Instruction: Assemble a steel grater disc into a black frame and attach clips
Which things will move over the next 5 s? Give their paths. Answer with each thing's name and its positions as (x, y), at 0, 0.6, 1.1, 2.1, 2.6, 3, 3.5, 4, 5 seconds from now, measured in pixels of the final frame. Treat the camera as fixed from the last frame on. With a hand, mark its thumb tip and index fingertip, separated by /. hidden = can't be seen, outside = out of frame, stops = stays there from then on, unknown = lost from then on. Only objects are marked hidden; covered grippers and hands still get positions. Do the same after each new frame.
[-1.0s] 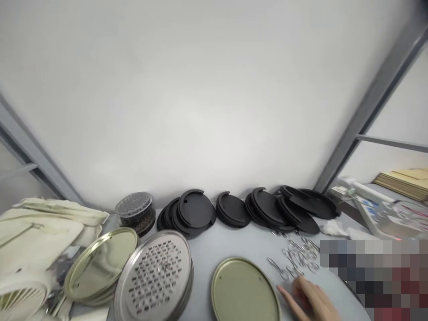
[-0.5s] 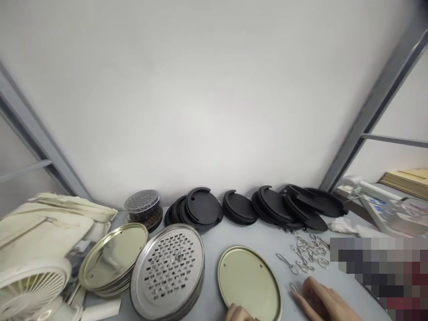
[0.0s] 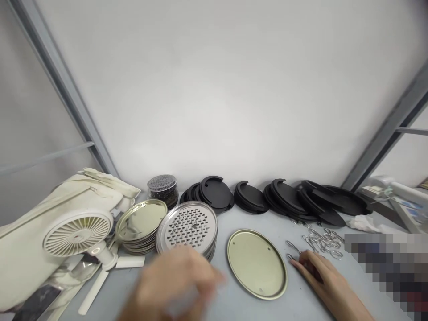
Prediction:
small thin perforated steel disc: (161, 183) (161, 183) (167, 181) (282, 280) (260, 263) (259, 260) (257, 261) (258, 258) (258, 264)
left hand: (212, 280)/(217, 284) (169, 184)/(168, 181) (169, 174)/(171, 175) outside (255, 296)/(265, 300) (250, 294)/(258, 290) (251, 296)/(259, 292) (250, 295)/(262, 289) (252, 300)/(261, 288)
right hand: (294, 261)/(303, 271) (301, 262)/(300, 264) (303, 261)/(299, 262) (319, 267)/(304, 260) (289, 269)/(278, 261) (289, 270)/(278, 265) (288, 274)/(279, 274) (291, 274)/(282, 272) (284, 287)/(269, 279)

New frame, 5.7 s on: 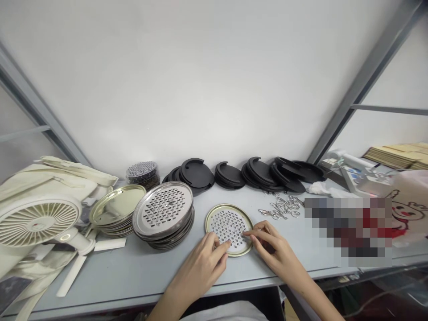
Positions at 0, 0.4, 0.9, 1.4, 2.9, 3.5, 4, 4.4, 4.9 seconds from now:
left hand: (223, 256)/(234, 243) (223, 256)/(233, 244) (222, 255)/(230, 253) (221, 256)/(230, 254) (220, 255)/(233, 248) (220, 256)/(231, 249) stops
right hand: (252, 237)/(243, 233) (253, 237)/(244, 236) (255, 229)/(248, 224) (244, 215)/(239, 211) (244, 214)/(239, 213) (245, 216)/(237, 214) (245, 216)/(238, 214) (242, 219)/(235, 218) (240, 223)/(232, 222)

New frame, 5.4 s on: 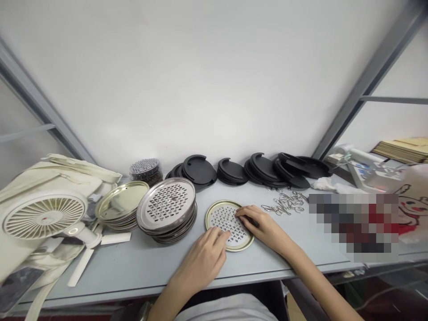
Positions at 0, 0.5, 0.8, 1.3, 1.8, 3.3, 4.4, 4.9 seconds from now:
rimmed steel grater disc: (167, 204) (167, 204) (167, 203) (164, 202) (215, 223) (229, 222) stops
left hand: (222, 247)/(234, 240) (216, 250)/(227, 243) (171, 230)/(178, 222) (164, 227)/(170, 221) (196, 259)/(198, 259) (213, 226)/(207, 213) stops
right hand: (243, 218)/(237, 218) (244, 215)/(242, 217) (243, 213)/(241, 218) (239, 219)/(229, 213) (256, 206)/(243, 207) (246, 210)/(240, 204) (246, 211)/(241, 207) (245, 210)/(248, 214)

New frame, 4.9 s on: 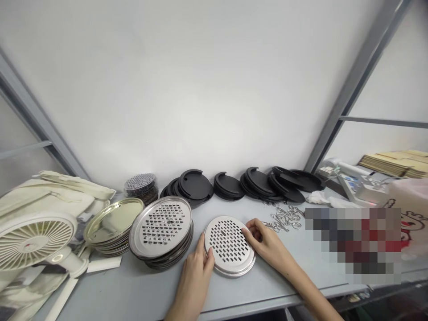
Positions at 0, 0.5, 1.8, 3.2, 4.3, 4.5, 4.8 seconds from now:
rimmed steel grater disc: (229, 243) (233, 241) (235, 240) (286, 276) (250, 263) (246, 262) (246, 262)
black round plastic frame: (195, 185) (195, 185) (193, 177) (240, 267) (232, 265) (230, 262) (231, 262)
left hand: (211, 249)/(205, 234) (218, 250)/(213, 226) (196, 163)/(195, 162) (217, 249)/(223, 247) (213, 303)/(203, 251) (211, 295)/(204, 249) (211, 295)/(202, 250)
right hand: (243, 228)/(246, 232) (249, 223)/(251, 219) (252, 221)/(252, 220) (297, 239)/(286, 233) (269, 307)/(258, 237) (258, 304)/(253, 237) (261, 304)/(251, 239)

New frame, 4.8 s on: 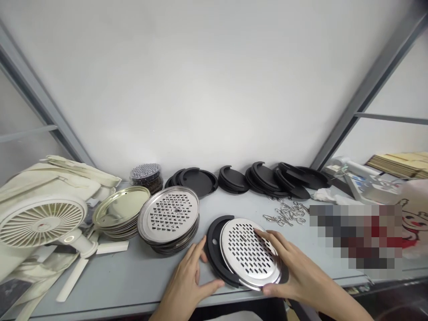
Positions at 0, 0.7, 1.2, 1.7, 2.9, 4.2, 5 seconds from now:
rimmed steel grater disc: (250, 251) (247, 252) (245, 247) (240, 243) (238, 243) stops
left hand: (216, 280)/(207, 239) (216, 278)/(215, 240) (216, 274)/(217, 250) (214, 270)/(209, 238) (214, 269)/(209, 237) (212, 271)/(208, 238) (210, 270)/(209, 241)
right hand: (265, 291)/(256, 231) (260, 293)/(240, 251) (256, 280)/(239, 247) (244, 268)/(232, 240) (256, 268)/(256, 224) (251, 279)/(253, 226) (251, 278)/(249, 230)

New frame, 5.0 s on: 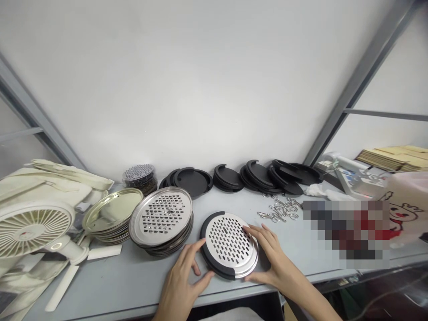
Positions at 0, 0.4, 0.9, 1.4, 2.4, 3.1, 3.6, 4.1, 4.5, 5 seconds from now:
rimmed steel grater disc: (231, 243) (231, 243) (229, 242) (229, 242) (229, 242) (229, 242) (226, 240) (231, 231) hidden hidden
black round plastic frame: (227, 245) (227, 245) (226, 244) (226, 244) (226, 244) (226, 244) (224, 241) (229, 236) (239, 224) (232, 236)
small metal clip: hidden hidden hidden (271, 221) (281, 222) (281, 224) (251, 230) (252, 221) hidden hidden
left hand: (205, 270)/(204, 241) (207, 270)/(210, 246) (206, 269)/(209, 245) (204, 267)/(208, 242) (205, 268)/(209, 244) (204, 267)/(209, 245) (201, 264)/(208, 244) (222, 255)/(227, 241) (218, 234)/(223, 216) (236, 266)/(242, 234)
right hand: (245, 276)/(243, 228) (246, 278)/(244, 228) (270, 226)/(267, 216) (273, 222)/(268, 222) (278, 224)/(273, 218) (277, 226)/(275, 225) (259, 246)/(245, 229) (254, 248)/(247, 226) (260, 226)/(265, 235) (249, 228)/(263, 247)

